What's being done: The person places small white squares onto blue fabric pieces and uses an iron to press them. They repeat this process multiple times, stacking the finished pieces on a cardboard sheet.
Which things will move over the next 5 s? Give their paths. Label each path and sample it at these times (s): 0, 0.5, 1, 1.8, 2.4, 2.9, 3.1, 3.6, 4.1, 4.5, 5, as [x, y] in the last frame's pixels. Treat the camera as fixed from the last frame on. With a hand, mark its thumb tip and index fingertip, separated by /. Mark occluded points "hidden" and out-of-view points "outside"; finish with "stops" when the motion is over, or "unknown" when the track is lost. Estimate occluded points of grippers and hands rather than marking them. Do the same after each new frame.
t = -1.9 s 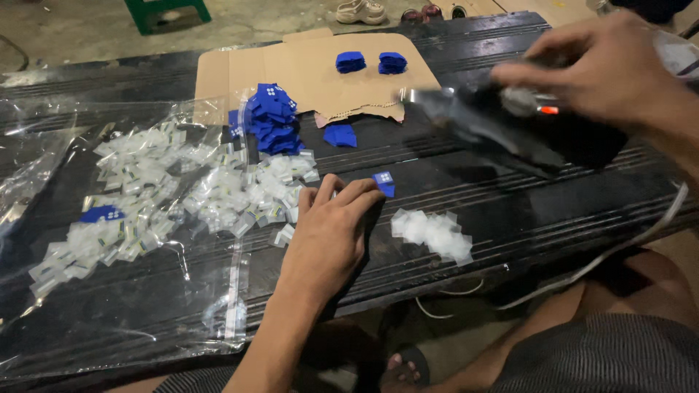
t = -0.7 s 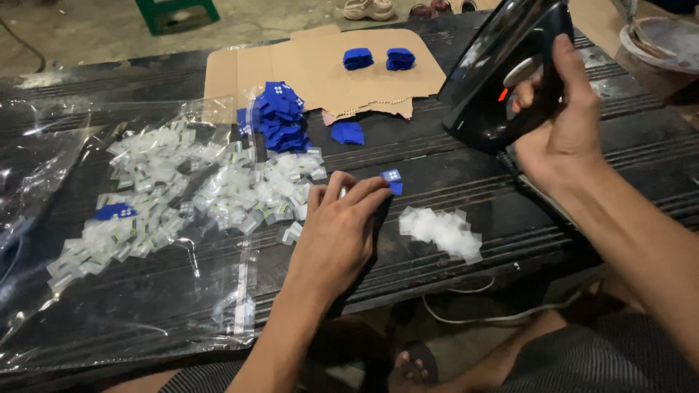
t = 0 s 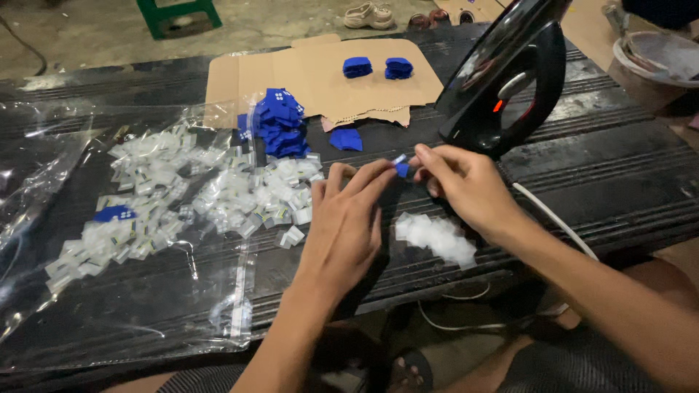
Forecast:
small blue fabric piece: [402, 167] [408, 158] [406, 165] [402, 172] [404, 174] [405, 175] [405, 174] [392, 171] [388, 171] [391, 174] [395, 177]
small translucent white transfer square: [400, 159] [408, 156] [408, 158] [404, 164] [407, 164] [407, 166] [409, 165] [424, 162] [452, 111] [438, 227] hidden
left hand: [372, 212]/[398, 178] [383, 214]/[409, 177] [396, 161]/[399, 158] [397, 168]/[400, 163] [394, 166]/[401, 164] [397, 170]/[401, 166] [395, 169]/[400, 165] [382, 167]/[388, 162] [375, 169]/[381, 163] [380, 168]/[388, 167] [381, 175]/[388, 166]
right hand: [417, 145]/[408, 163] [411, 169]/[411, 162] [411, 173]/[410, 168] [407, 176]/[410, 162] [412, 170]/[413, 162] [414, 169]/[413, 161] [417, 165]/[414, 159] [435, 159]/[433, 155] [463, 113]/[451, 118] [439, 230]/[447, 232] [440, 226]/[437, 208]

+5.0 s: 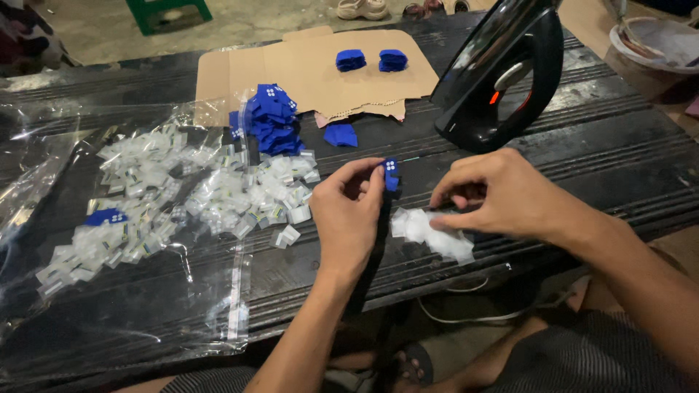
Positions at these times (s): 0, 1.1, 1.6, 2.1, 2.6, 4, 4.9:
black clothes iron: [500, 75] [500, 75] [500, 75] [500, 75] [521, 49] [562, 100] [560, 96]
left hand: [377, 172]/[383, 163] [360, 171]/[364, 169] [373, 180]/[380, 195] [369, 180]/[379, 195] [371, 177]/[371, 201] [359, 178]/[365, 206] [356, 177]/[363, 207]
right hand: [437, 223]/[434, 205] [417, 153]/[416, 163] [341, 152]/[339, 128] [343, 149]/[342, 135] [482, 63]/[494, 78] [582, 127]/[595, 129] [560, 150]/[584, 129]

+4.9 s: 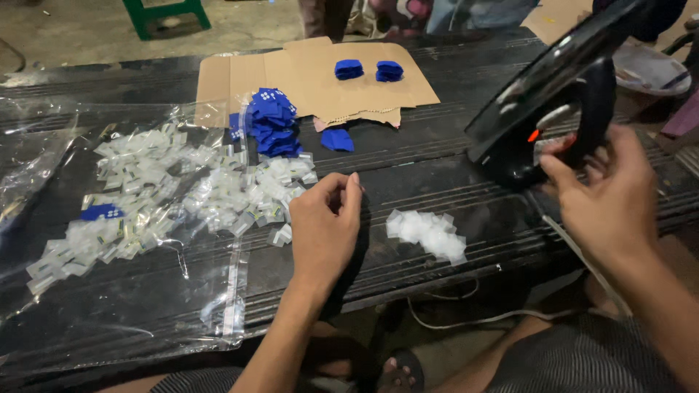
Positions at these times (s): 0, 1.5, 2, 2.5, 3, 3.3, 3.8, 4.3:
black clothes iron: [546, 107] [530, 92] stops
small blue fabric piece: hidden [335, 138] [349, 126] [387, 181] [386, 182] [382, 180] [384, 181] hidden
small translucent white transfer square: hidden hidden hidden hidden hidden hidden [258, 182] [360, 149]
left hand: [355, 177]/[361, 206] [352, 177]/[363, 194] [350, 175]/[360, 193] [348, 177]/[360, 195] [358, 177]/[366, 191] [277, 188]/[261, 177] [266, 185]/[264, 180] [357, 143]/[351, 136]
right hand: [547, 157]/[568, 137] [344, 145]/[344, 144] [351, 128]/[349, 125] [387, 193]/[385, 186] [392, 176]/[387, 172] [384, 171]/[375, 165] [384, 176]/[372, 168] [381, 136]/[366, 145]

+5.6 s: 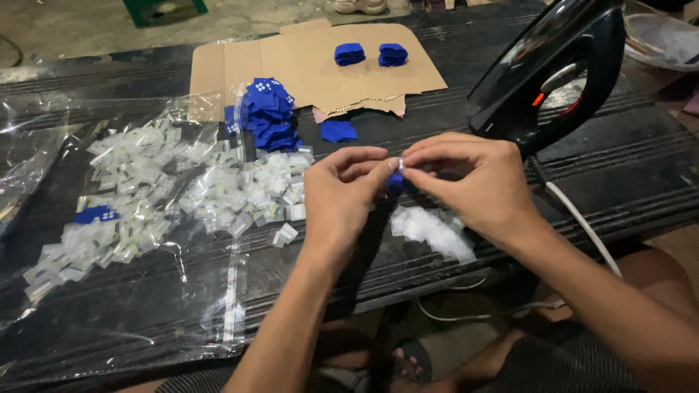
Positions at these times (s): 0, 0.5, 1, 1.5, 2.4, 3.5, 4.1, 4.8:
black clothes iron: [550, 76] [550, 76] [550, 76] [550, 76] [550, 76] [552, 76] [535, 81] [499, 156]
left hand: [396, 166]/[386, 153] [377, 197]/[393, 190] [378, 196]/[393, 190] [377, 198]/[393, 190] [376, 198]/[391, 188] [382, 199]/[390, 190] stops
right hand: [407, 175]/[405, 162] [397, 168]/[393, 159] [398, 176]/[392, 158] [395, 174]/[392, 152] [412, 154]/[406, 137] [589, 78]/[582, 97] [566, 19]/[568, 32] [468, 117]/[510, 88]

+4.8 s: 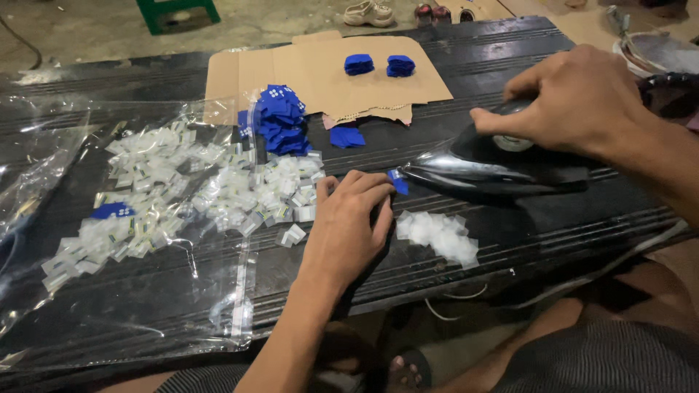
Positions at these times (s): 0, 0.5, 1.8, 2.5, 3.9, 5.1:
black clothes iron: [502, 162] [498, 163] [503, 161] [499, 164] [501, 165] [497, 94]
right hand: [473, 123]/[514, 97] [468, 128]/[500, 107] [475, 128]/[509, 103] [473, 130]/[505, 111] [477, 122]/[520, 132] [554, 66]/[540, 99]

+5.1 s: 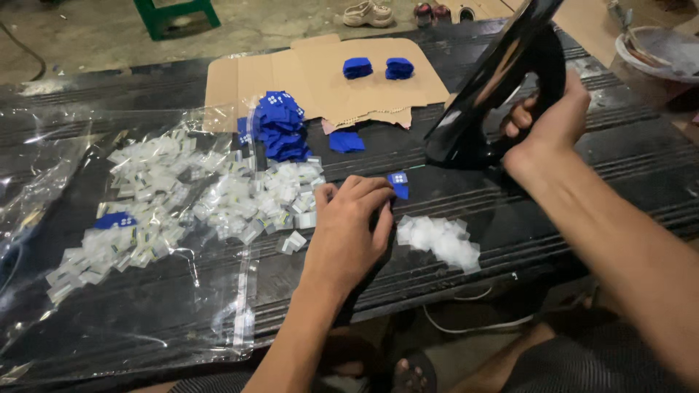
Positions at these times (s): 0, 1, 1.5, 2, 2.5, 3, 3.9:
small blue fabric piece: [399, 186] [408, 164] [403, 172] [404, 174] stops
left hand: [387, 208]/[397, 199] [396, 196]/[411, 176] [392, 201]/[405, 183] [382, 211]/[406, 186] [382, 214]/[403, 189] [379, 211]/[399, 196] [398, 178]/[398, 164]
right hand: [555, 69]/[540, 103] [457, 164]/[456, 153] [415, 184]/[411, 175] [417, 168]/[415, 168] [408, 174]/[405, 168] [402, 197]/[402, 184] [408, 193]/[408, 176]

